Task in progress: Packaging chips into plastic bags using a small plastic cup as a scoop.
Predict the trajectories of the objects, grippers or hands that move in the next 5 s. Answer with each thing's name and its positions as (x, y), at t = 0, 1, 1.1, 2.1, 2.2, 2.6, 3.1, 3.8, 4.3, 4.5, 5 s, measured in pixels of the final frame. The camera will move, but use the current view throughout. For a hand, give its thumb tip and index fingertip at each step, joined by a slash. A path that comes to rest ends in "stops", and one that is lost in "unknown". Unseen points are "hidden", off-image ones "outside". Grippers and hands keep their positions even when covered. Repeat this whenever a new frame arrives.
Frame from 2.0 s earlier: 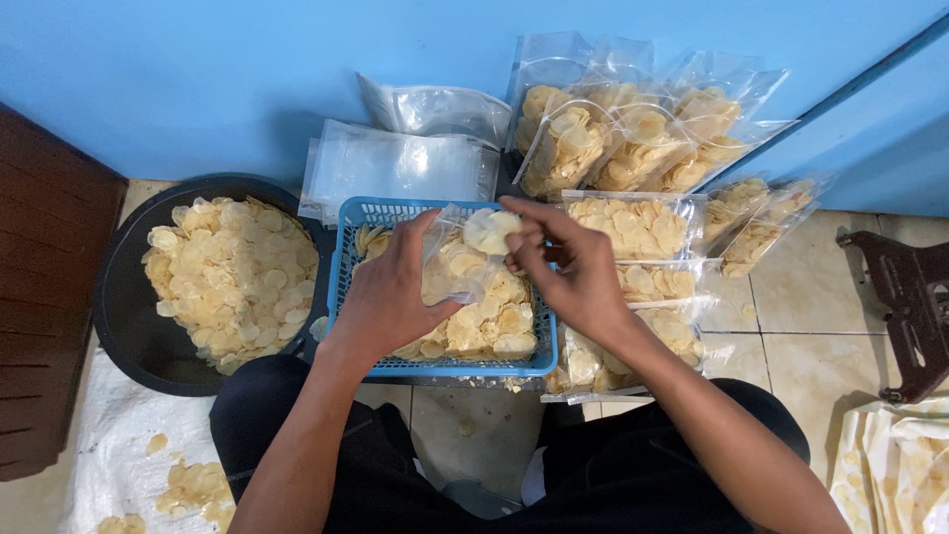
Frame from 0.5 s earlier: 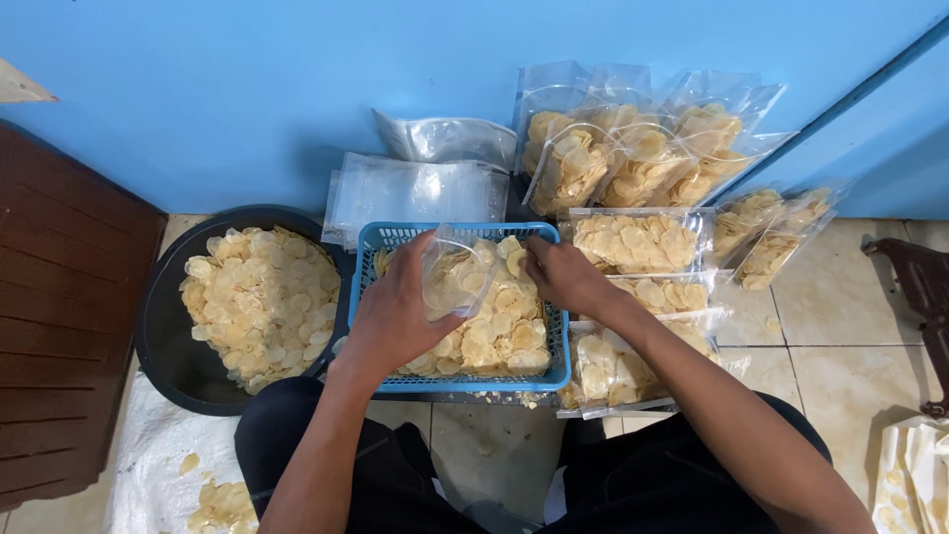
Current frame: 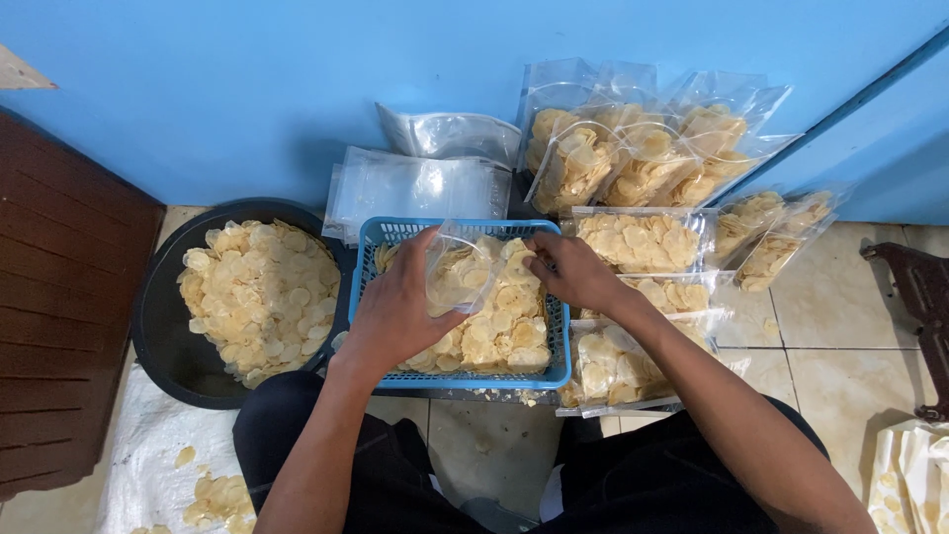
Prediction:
clear plastic bag: (461, 270) (459, 272) (460, 273) (447, 261) (440, 257) (435, 264) (444, 263) (463, 270) (465, 273) (464, 267) (476, 258)
pinch of pale yellow chips: hidden hidden hidden hidden hidden hidden hidden (525, 221) (489, 249) hidden hidden
left hand: (467, 312)/(439, 224) (469, 308)/(438, 221) (469, 311)/(438, 224) (460, 298)/(432, 212) (451, 294)/(417, 214) (452, 304)/(418, 219) (458, 303)/(424, 220) (469, 321)/(450, 234) (472, 325)/(452, 227) (473, 318)/(449, 221) (511, 308)/(475, 205)
right hand: (531, 261)/(531, 256) (504, 248)/(498, 245) (501, 242)/(496, 238) (502, 235)/(489, 220) (515, 223)/(504, 218) (526, 288)/(490, 254) (515, 299)/(506, 269) (540, 219)/(534, 198) (507, 231)/(490, 220) (486, 267)/(481, 259) (494, 261)/(473, 227)

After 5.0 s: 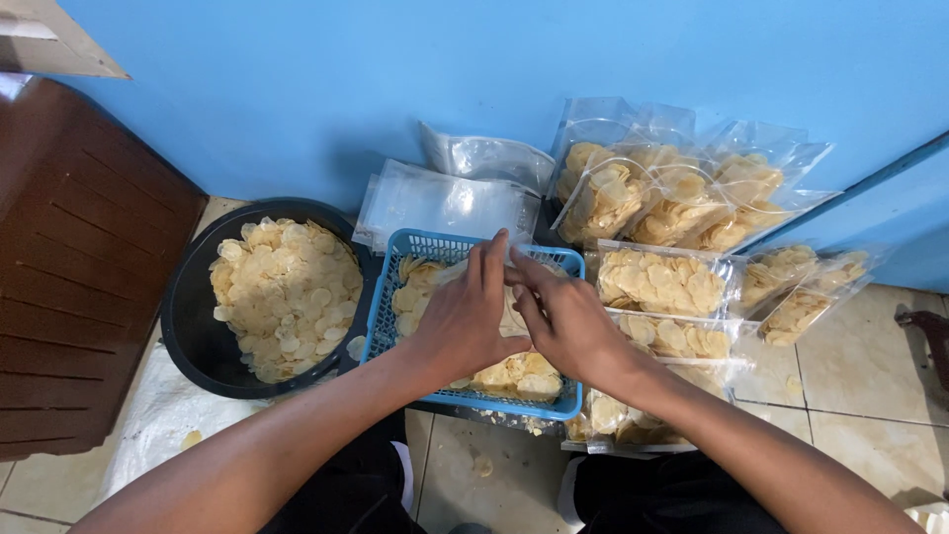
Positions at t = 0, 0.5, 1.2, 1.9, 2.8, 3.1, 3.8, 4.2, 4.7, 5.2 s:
clear plastic bag: (501, 282) (498, 284) (465, 264) (482, 292) (477, 272) (439, 239) (456, 265) (479, 294) (497, 302) (462, 247)
left hand: (530, 335)/(506, 230) (498, 316)/(484, 225) (473, 299)/(437, 221) (483, 331)/(469, 246) (484, 324)/(466, 234) (475, 293)/(432, 216) (463, 298)/(436, 217) (479, 336)/(467, 247) (492, 345)/(486, 257) (480, 287)/(437, 207)
right hand: (519, 287)/(501, 251) (503, 315)/(484, 278) (521, 312)/(508, 300) (540, 261)/(543, 246) (571, 224)/(550, 228) (543, 312)/(537, 298) (541, 312)/(527, 299) (547, 258)/(543, 242) (541, 261)/(521, 250) (510, 316)/(498, 306)

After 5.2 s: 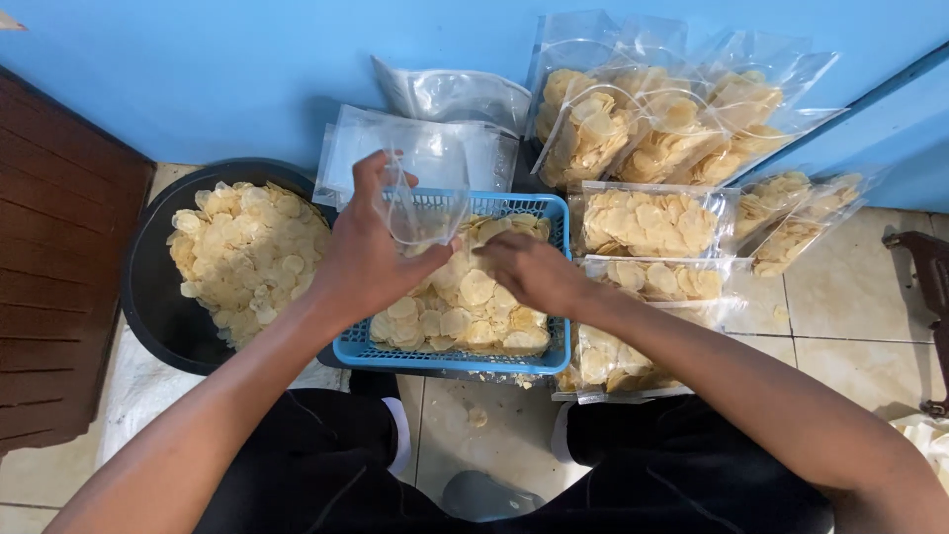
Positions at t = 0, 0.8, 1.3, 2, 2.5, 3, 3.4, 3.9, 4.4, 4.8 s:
clear plastic bag: (427, 200) (441, 231) (449, 242) (454, 243) (458, 250) (469, 253) (436, 218) (442, 221) (463, 252) (489, 266)
pinch of pale yellow chips: hidden (518, 234) (519, 241) (518, 221) (517, 202) (479, 245) hidden hidden hidden hidden
left hand: (451, 245)/(394, 156) (450, 271)/(417, 173) (455, 289)/(432, 189) (458, 289)/(435, 192) (463, 301)/(442, 196) (476, 305)/(456, 201) (463, 268)/(421, 173) (451, 258)/(414, 166) (460, 297)/(454, 190) (479, 300)/(483, 211)
right hand: (491, 270)/(478, 260) (527, 237)/(530, 231) (529, 242)/(530, 230) (520, 273)/(517, 264) (530, 211)/(530, 203) (507, 222)/(502, 205) (542, 179)/(530, 183) (523, 322)/(514, 301) (539, 215)/(524, 199) (538, 211)/(538, 177)

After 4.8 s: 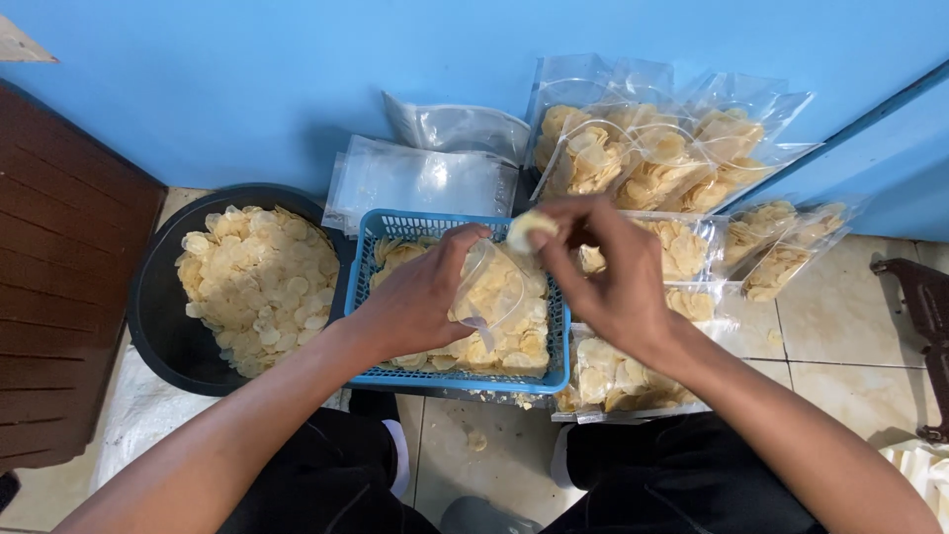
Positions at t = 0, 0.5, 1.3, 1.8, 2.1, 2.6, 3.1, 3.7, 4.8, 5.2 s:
clear plastic bag: (491, 286) (482, 274) (458, 249) (465, 260) (476, 264) (475, 266) (462, 247) (446, 236) (454, 250) (478, 266)
pinch of pale yellow chips: hidden hidden hidden hidden hidden hidden hidden (488, 272) (530, 232) (506, 251)
left hand: (481, 319)/(486, 234) (474, 315)/(471, 218) (457, 290)/(433, 196) (464, 302)/(445, 198) (474, 310)/(459, 206) (472, 309)/(458, 205) (468, 289)/(438, 198) (458, 274)/(417, 183) (461, 286)/(432, 196) (473, 309)/(464, 212)
right hand: (538, 234)/(538, 204) (552, 202)/(534, 192) (537, 282)/(520, 272) (533, 248)/(526, 228) (518, 235)/(524, 224) (513, 247)/(502, 234) (530, 271)/(516, 250) (497, 263)/(498, 270) (538, 211)/(550, 244) (510, 236)/(526, 231)

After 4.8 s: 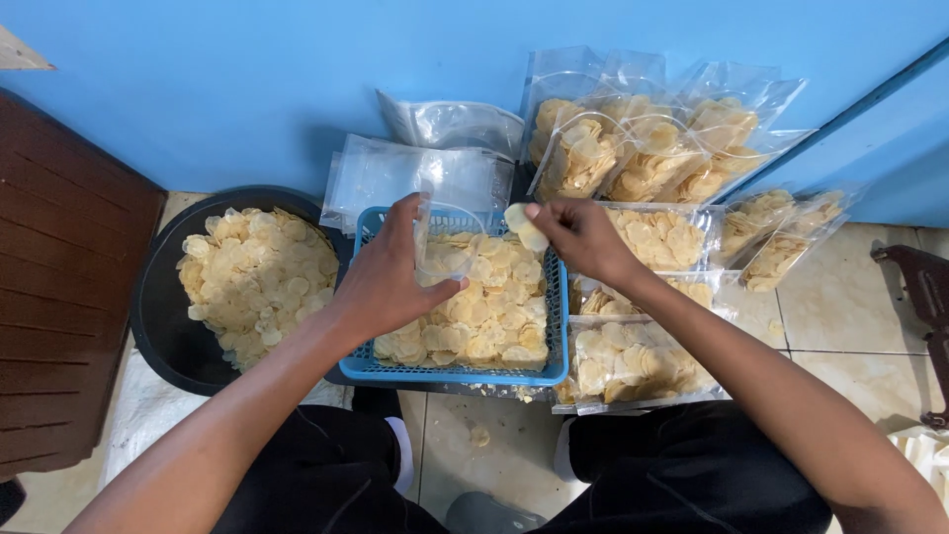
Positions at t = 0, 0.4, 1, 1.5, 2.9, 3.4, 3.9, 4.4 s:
clear plastic bag: (448, 245) (472, 260) (444, 228) (435, 226) (475, 262) (446, 218) (454, 265) (475, 270)
pinch of pale yellow chips: (525, 225) (499, 244) hidden hidden hidden hidden hidden hidden
left hand: (457, 281)/(425, 192) (468, 304)/(458, 207) (451, 266)/(418, 191) (448, 261)/(400, 183) (471, 310)/(458, 210) (457, 256)/(412, 173) (448, 294)/(442, 202) (464, 307)/(467, 212)
right hand: (532, 205)/(544, 238) (502, 228)/(518, 224) (523, 245)/(521, 249) (487, 276)/(477, 269) (499, 241)/(496, 229) (519, 270)/(505, 257) (512, 294)/(502, 280) (515, 301)/(525, 292)

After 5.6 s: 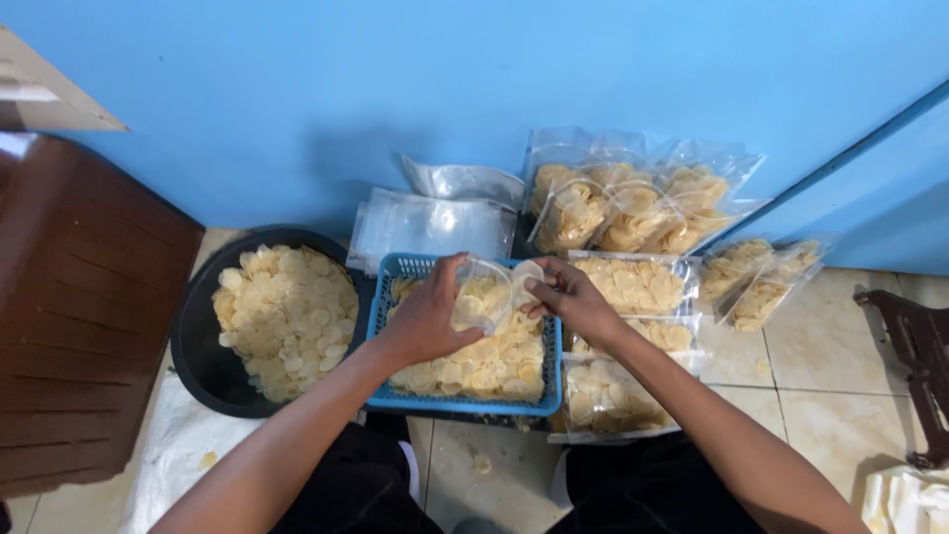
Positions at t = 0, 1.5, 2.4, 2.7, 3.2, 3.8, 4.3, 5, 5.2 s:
clear plastic bag: (480, 297) (467, 284) (475, 298) (478, 298) (481, 299) (463, 285) (461, 286) stops
left hand: (482, 330)/(471, 254) (477, 318)/(449, 244) (476, 334)/(458, 250) (479, 333)/(462, 252) (484, 335)/(467, 253) (470, 317)/(443, 247) (467, 320)/(442, 247) stops
right hand: (529, 280)/(521, 268) (533, 255)/(525, 259) (534, 262)/(522, 244) (528, 270)/(530, 263) (521, 276)/(506, 266) (508, 343)/(490, 317) (505, 319)/(503, 317) (494, 337)/(472, 320) (494, 333)/(485, 328)

